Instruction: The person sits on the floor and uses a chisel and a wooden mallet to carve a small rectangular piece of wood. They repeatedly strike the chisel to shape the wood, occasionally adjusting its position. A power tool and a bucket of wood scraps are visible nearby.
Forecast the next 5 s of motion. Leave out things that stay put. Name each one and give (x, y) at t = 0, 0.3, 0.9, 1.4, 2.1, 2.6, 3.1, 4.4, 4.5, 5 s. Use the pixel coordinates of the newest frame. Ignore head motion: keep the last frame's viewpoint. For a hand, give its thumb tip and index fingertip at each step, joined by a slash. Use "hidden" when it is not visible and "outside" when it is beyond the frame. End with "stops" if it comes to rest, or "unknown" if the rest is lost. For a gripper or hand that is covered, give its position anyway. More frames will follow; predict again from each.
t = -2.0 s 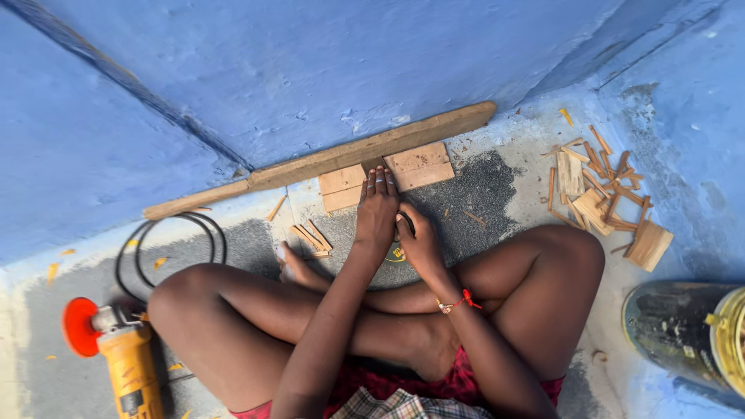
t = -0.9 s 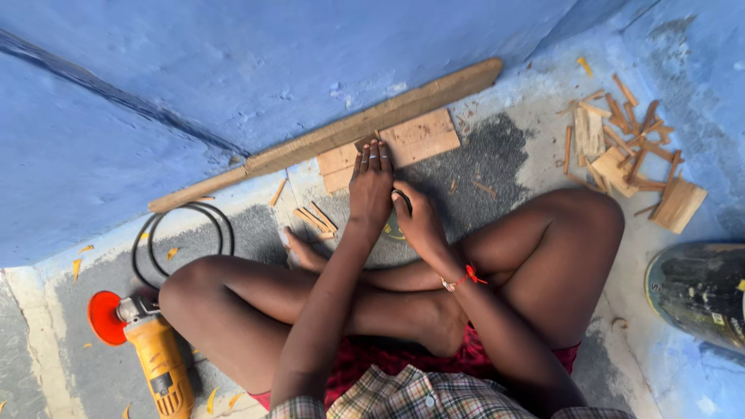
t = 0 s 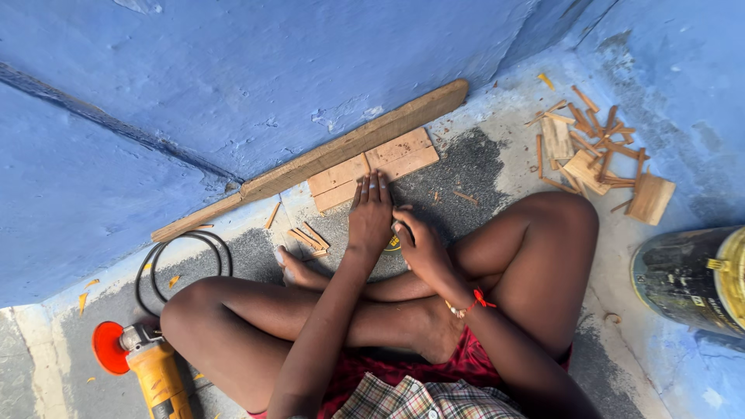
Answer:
wide flat chisel with dark handle: (390, 209) (388, 198) (394, 210) (390, 207) (392, 201) (388, 201) (446, 176) (430, 190) (421, 195) (399, 206)
round grinding disc with yellow-green label: (391, 236) (391, 236) (391, 236) (391, 236) (391, 236) (391, 236) (391, 236) (362, 188) stops
small thin wooden stick: (367, 163) (367, 163) (367, 163) hidden hidden hidden (389, 187) (402, 199) stops
left hand: (397, 203)/(377, 170) (385, 197)/(375, 160) (404, 205)/(382, 170) (389, 206)/(378, 167) (392, 199)/(377, 165) (387, 205)/(375, 166) (409, 228)/(386, 189) (352, 188)/(332, 175) (364, 189)/(333, 164) (385, 205)/(350, 171)
right hand: (393, 227)/(389, 212) (390, 214)/(388, 198) (399, 230)/(396, 218) (395, 225)/(393, 210) (392, 216)/(387, 205) (392, 224)/(388, 208) (440, 195)/(447, 173) (425, 213)/(431, 188) (417, 219)/(422, 192) (403, 234)/(401, 204)

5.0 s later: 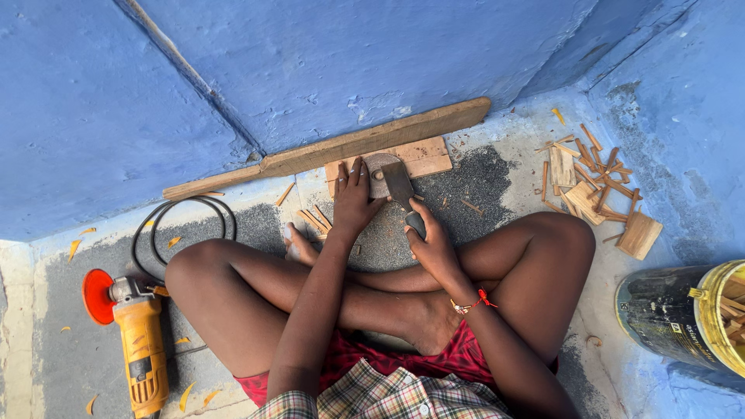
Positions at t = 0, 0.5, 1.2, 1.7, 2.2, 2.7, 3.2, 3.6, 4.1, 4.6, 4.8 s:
wide flat chisel with dark handle: (406, 203) (397, 199) (399, 195) (398, 189) (388, 198) (395, 184) (394, 191) (396, 189) (398, 192) (401, 190) (395, 196)
right hand: (406, 230)/(409, 201) (394, 223)/(398, 198) (398, 211)/(401, 192) (398, 206)/(402, 190) (390, 218)/(394, 194) (402, 211)/(397, 182) (399, 216)/(397, 186) (397, 217)/(398, 187) (399, 218)/(396, 189) (400, 220)/(402, 188) (399, 221)/(404, 184)

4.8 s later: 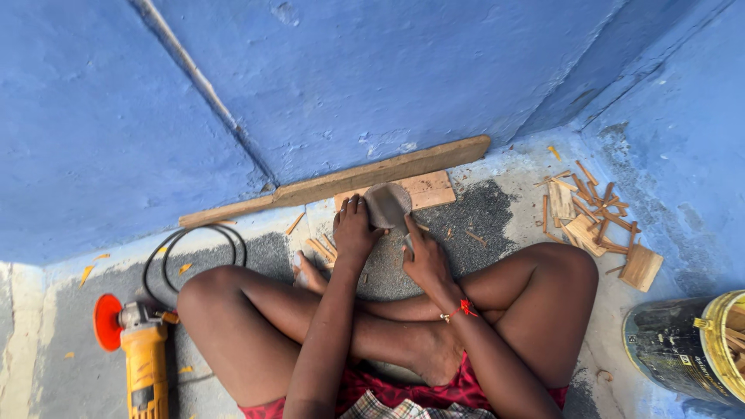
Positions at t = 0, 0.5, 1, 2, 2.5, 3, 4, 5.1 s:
wide flat chisel with dark handle: (402, 225) (411, 218) (425, 212) (448, 211) (431, 297) (447, 235) (482, 222) (421, 236)
round grinding disc with yellow-green label: (387, 205) (387, 206) (386, 207) (364, 171) (362, 175) (274, 196) (255, 259) (255, 259)
small thin wooden stick: (420, 226) (420, 226) (420, 226) (420, 226) (420, 226) (420, 226) (402, 224) (376, 198)
left hand: (385, 234)/(359, 197) (381, 233)/(361, 192) (365, 194)/(371, 207) (346, 187)/(356, 186) (345, 187)/(353, 196) (264, 196)/(255, 203) (390, 229)/(391, 221) (377, 218)/(363, 198)
right hand: (406, 249)/(409, 213) (411, 244)/(418, 205) (414, 246)/(414, 237) (446, 235)/(455, 213) (422, 294)/(408, 271) (419, 259)/(417, 255) (459, 234)/(461, 234) (421, 263)/(429, 228)

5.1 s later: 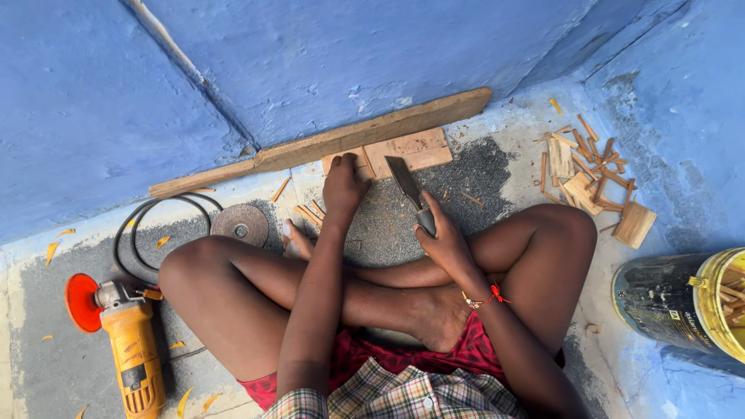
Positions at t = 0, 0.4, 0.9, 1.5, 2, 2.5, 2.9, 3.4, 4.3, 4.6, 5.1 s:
wide flat chisel with dark handle: (416, 200) (401, 206) (394, 206) (384, 184) (377, 188) (374, 186) (375, 190) (383, 208) (381, 190) (385, 208) (375, 191)
left hand: (369, 181)/(354, 161) (369, 178)/(354, 158) (390, 204)/(389, 180) (377, 188)/(376, 160) (367, 187)/(367, 158) (365, 184)/(365, 154) (363, 187)/(371, 155) (375, 206)/(377, 174) (373, 184)/(371, 155) (374, 200)/(372, 171) (363, 179)/(360, 149)
right hand: (416, 229)/(424, 191) (410, 236)/(406, 200) (405, 235)/(406, 207) (391, 218)/(395, 191) (384, 221)/(386, 191) (378, 213)/(380, 186) (372, 212)/(378, 182) (388, 232)/(392, 202) (388, 211)/(386, 184) (390, 225)/(391, 200) (375, 214)/(374, 192)

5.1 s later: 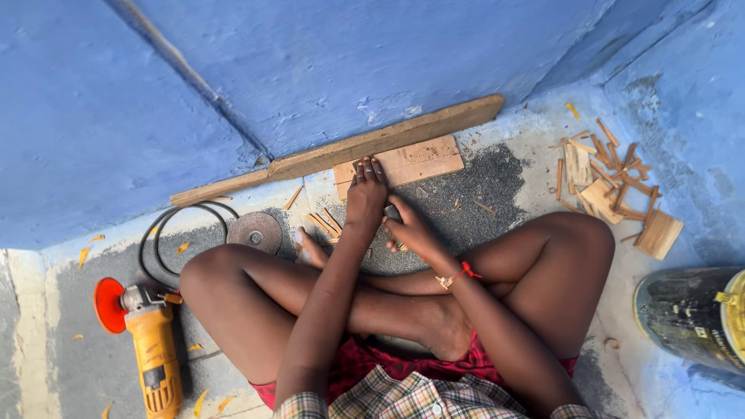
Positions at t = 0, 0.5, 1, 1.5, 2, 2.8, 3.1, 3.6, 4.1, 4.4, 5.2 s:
wide flat chisel with dark handle: (384, 199) (394, 221) (385, 200) (384, 211) (385, 209) (389, 217) (387, 202) (386, 198) (388, 200) (387, 198) (388, 186)
left hand: (373, 187)/(370, 157) (386, 210)/(386, 182) (372, 189)/(374, 161) (376, 209)/(377, 173) (374, 207)/(375, 170) (379, 204)/(377, 176) (380, 193)/(377, 164) (377, 186)/(374, 160) (379, 185)/(377, 161) (377, 205)/(377, 170) (355, 166)/(346, 127)
right hand: (384, 222)/(384, 200) (395, 238)/(397, 222) (385, 215)/(387, 196) (385, 227)/(386, 208) (386, 224)/(386, 208) (389, 232)/(387, 221) (390, 215)/(388, 204) (389, 210)/(386, 201) (387, 213)/(385, 206) (388, 218)/(388, 201) (414, 217)/(389, 192)

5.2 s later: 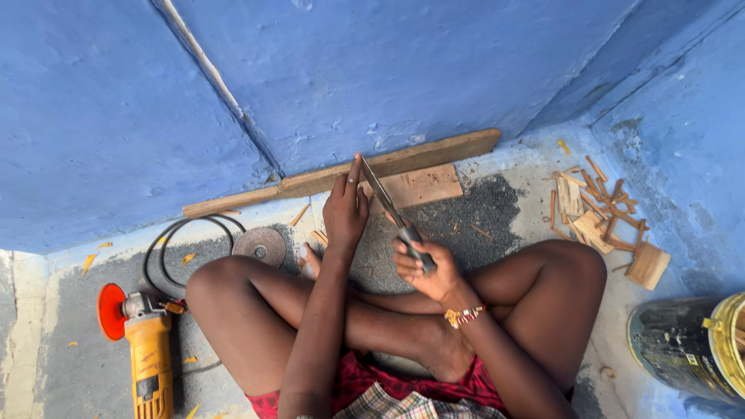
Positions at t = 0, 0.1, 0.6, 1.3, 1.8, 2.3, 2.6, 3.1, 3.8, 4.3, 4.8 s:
wide flat chisel with dark handle: (392, 212) (399, 212) (430, 247) (443, 265) (433, 253) (447, 205) (423, 220) (409, 236) (404, 226) (397, 212) (407, 225)
small thin wooden stick: hidden hidden (369, 198) (372, 195) (377, 185) (384, 192) stops
left hand: (360, 191)/(354, 154) (359, 188)/(344, 152) (374, 206)/(366, 192) (366, 212)/(363, 206) (378, 199)/(372, 196) (377, 209)/(368, 189) (382, 209)/(368, 189) (381, 213)/(362, 185) stops
right hand: (417, 243)/(393, 218) (425, 248)/(393, 215) (449, 301)/(418, 246) (460, 316)/(429, 258) (450, 312)/(419, 254) (442, 230)/(449, 206) (424, 244)/(426, 221) (410, 255)/(409, 236) (408, 243)/(407, 228) (398, 228)/(400, 213) (405, 249)/(407, 218)

